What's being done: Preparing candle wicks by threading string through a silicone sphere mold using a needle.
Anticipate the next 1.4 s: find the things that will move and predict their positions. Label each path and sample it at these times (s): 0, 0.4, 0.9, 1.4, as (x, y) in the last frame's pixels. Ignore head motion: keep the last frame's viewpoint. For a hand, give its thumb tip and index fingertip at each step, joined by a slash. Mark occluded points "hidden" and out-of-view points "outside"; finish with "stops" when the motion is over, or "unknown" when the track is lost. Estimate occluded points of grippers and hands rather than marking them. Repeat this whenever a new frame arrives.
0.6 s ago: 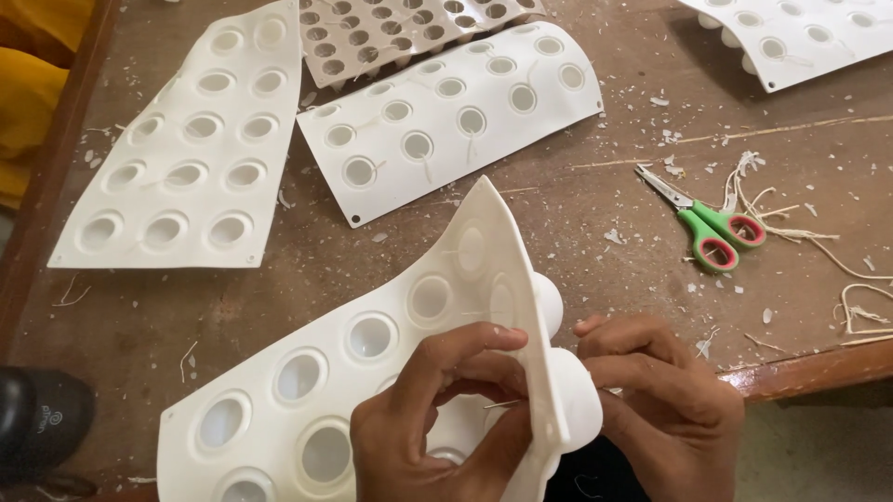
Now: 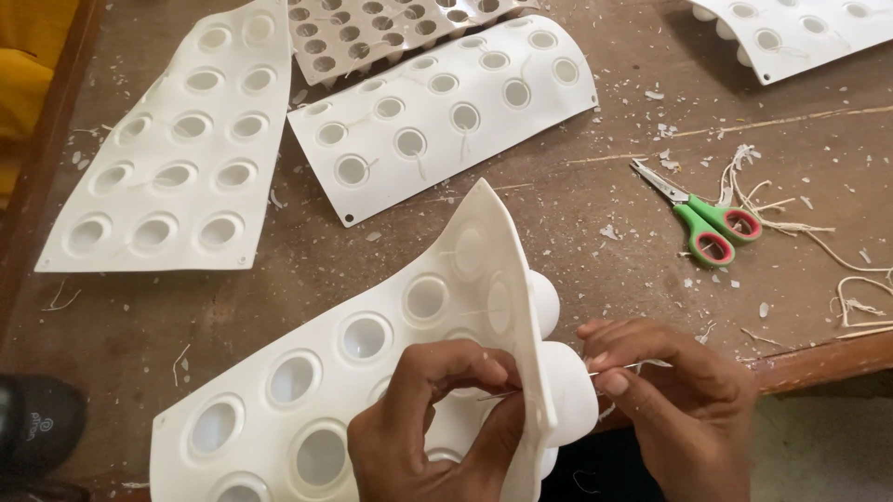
metal needle threaded with string: (500, 396) (481, 433) hidden hidden
left hand: (539, 394)/(492, 374) (553, 416)/(513, 340) (542, 383)/(515, 372) (553, 417)/(524, 434)
right hand: (605, 376)/(603, 366) (573, 391)/(567, 380) (622, 428)/(659, 363) (590, 397)/(602, 379)

